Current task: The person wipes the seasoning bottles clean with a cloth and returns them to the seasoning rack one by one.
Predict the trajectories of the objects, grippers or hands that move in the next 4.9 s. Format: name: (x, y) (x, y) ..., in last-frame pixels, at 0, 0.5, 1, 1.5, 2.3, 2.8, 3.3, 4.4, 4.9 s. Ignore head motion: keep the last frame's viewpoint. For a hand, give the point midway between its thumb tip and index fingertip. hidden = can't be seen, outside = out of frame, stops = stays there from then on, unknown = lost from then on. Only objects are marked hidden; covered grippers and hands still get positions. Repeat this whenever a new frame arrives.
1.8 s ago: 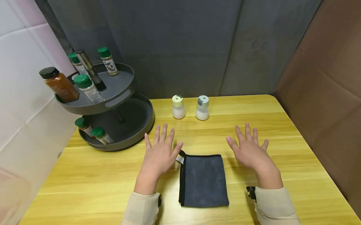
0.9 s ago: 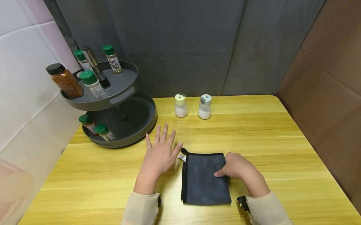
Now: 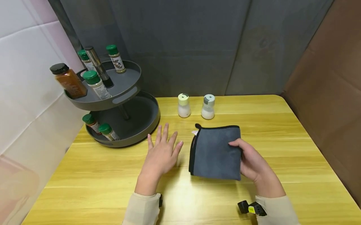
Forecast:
dark gray cloth with pink lining: (216, 153) (233, 134) (242, 133) (247, 131) (252, 129) (251, 129) (249, 129) (234, 124) (220, 125)
glass shaker with gray-blue lid: (208, 107) (208, 107) (208, 107) (208, 107) (209, 107) (209, 107) (209, 108) (208, 138) (202, 138)
left hand: (172, 137) (175, 135) (176, 134) (185, 124) (201, 104) (202, 107) (203, 106) (204, 137) (200, 136)
right hand: (218, 141) (233, 130) (244, 125) (250, 123) (255, 121) (255, 120) (254, 119) (230, 117) (211, 135)

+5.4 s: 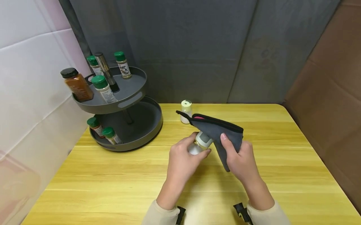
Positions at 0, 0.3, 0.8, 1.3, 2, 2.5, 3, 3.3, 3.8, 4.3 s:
dark gray cloth with pink lining: (221, 132) (215, 128) (212, 127) (211, 125) (212, 122) (214, 126) (213, 128) (205, 130) (202, 128) (200, 127)
glass shaker with gray-blue lid: (200, 143) (204, 146) (204, 144) (202, 141) (199, 138) (201, 139) (200, 140) (198, 144) (195, 141) (192, 141)
left hand: (198, 142) (200, 144) (201, 142) (199, 139) (197, 137) (199, 138) (198, 138) (198, 140) (194, 138) (191, 138)
right hand: (212, 141) (208, 137) (205, 136) (203, 132) (203, 131) (205, 131) (204, 134) (200, 134) (196, 131) (194, 130)

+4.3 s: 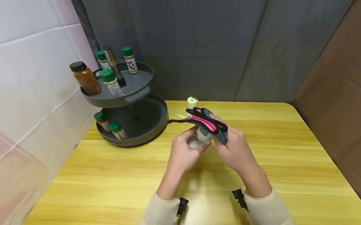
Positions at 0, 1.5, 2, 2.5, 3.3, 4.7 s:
dark gray cloth with pink lining: (208, 122) (208, 120) (212, 119) (211, 118) (220, 122) (221, 118)
glass shaker with gray-blue lid: (200, 137) (198, 134) (203, 135) (203, 135) (204, 132) (204, 129)
left hand: (198, 135) (197, 133) (200, 135) (200, 135) (201, 131) (202, 127)
right hand: (202, 126) (199, 125) (202, 129) (202, 129) (207, 125) (209, 119)

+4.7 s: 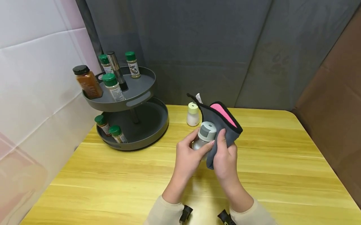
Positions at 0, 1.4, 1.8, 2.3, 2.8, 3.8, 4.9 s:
dark gray cloth with pink lining: (221, 125) (222, 125) (220, 130) (219, 131) (220, 123) (215, 134) (223, 126)
left hand: (202, 133) (201, 130) (202, 132) (200, 129) (198, 130) (196, 128) (201, 129)
right hand: (209, 126) (209, 126) (207, 129) (204, 132) (207, 125) (201, 133) (208, 127)

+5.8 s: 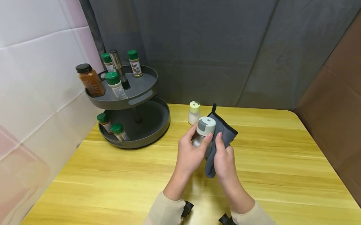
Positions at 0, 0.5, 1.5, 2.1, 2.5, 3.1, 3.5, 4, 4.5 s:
dark gray cloth with pink lining: (220, 133) (222, 129) (225, 128) (224, 131) (222, 131) (225, 123) (222, 132) (221, 132) (224, 124)
right hand: (206, 131) (206, 131) (212, 125) (210, 128) (206, 132) (209, 126) (206, 131) (204, 132) (210, 126)

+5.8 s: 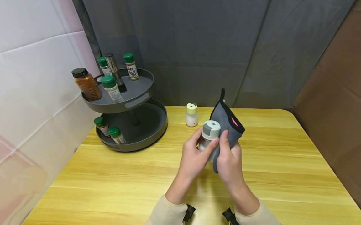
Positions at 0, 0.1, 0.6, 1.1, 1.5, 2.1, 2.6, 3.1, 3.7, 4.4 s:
dark gray cloth with pink lining: (227, 126) (226, 126) (226, 127) (224, 137) (225, 129) (224, 127) (224, 126) (221, 129) (220, 130) (222, 126)
right hand: (213, 126) (211, 127) (212, 127) (208, 135) (209, 130) (207, 130) stops

